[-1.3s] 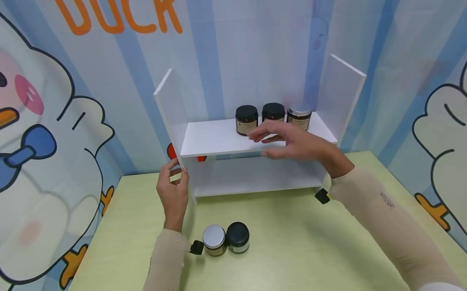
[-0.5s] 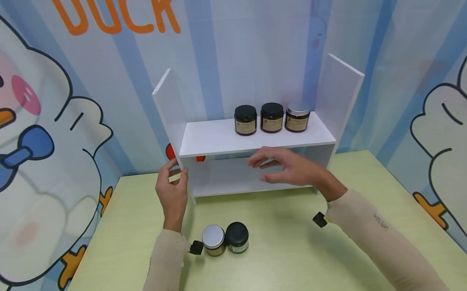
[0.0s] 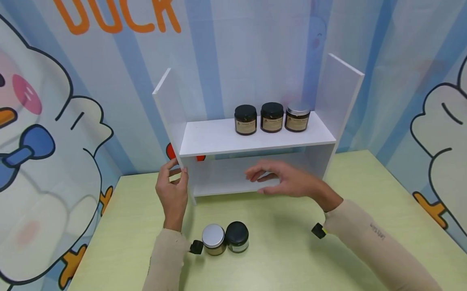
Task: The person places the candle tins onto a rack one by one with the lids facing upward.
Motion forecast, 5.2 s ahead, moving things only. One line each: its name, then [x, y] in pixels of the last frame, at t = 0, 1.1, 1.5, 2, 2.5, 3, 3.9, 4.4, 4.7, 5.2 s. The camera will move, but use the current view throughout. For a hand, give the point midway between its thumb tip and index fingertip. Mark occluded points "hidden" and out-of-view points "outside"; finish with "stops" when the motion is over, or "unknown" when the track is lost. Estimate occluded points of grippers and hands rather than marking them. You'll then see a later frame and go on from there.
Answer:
right hand: [250, 181] [243, 196] [241, 205] [237, 215] [234, 223] [234, 227] stops

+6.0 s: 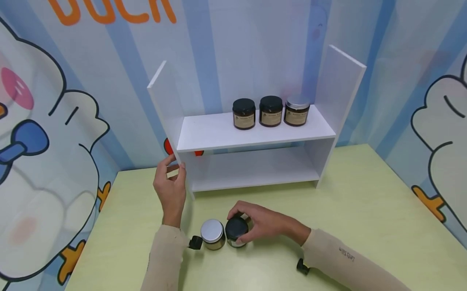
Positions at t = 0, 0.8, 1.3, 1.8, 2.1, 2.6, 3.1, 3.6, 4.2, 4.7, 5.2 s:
dark green candle jar with black lid and white label: [236, 232] [238, 232] [238, 232] [240, 231] [241, 228] [243, 221] [245, 214] [247, 208] [246, 202] [243, 195] [242, 186]
right hand: [232, 223] [232, 224] [232, 224] [234, 223] [235, 220] [236, 213] [239, 206] [240, 201] [239, 196] [236, 189] [234, 181]

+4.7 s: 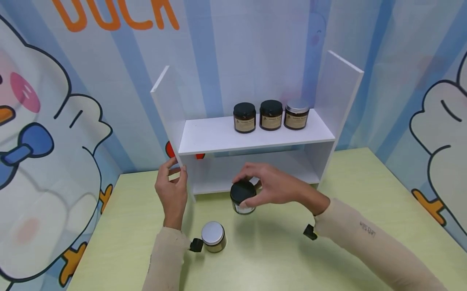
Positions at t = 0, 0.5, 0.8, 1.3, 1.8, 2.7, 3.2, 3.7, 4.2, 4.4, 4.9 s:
dark green candle jar with black lid and white label: [244, 197] [242, 188] [241, 182] [238, 175] [235, 172] [231, 162] [230, 153] [226, 149] [225, 144] stops
right hand: [237, 191] [235, 183] [234, 177] [232, 170] [230, 167] [226, 155] [224, 147] [222, 144] [220, 140] [220, 139] [218, 137]

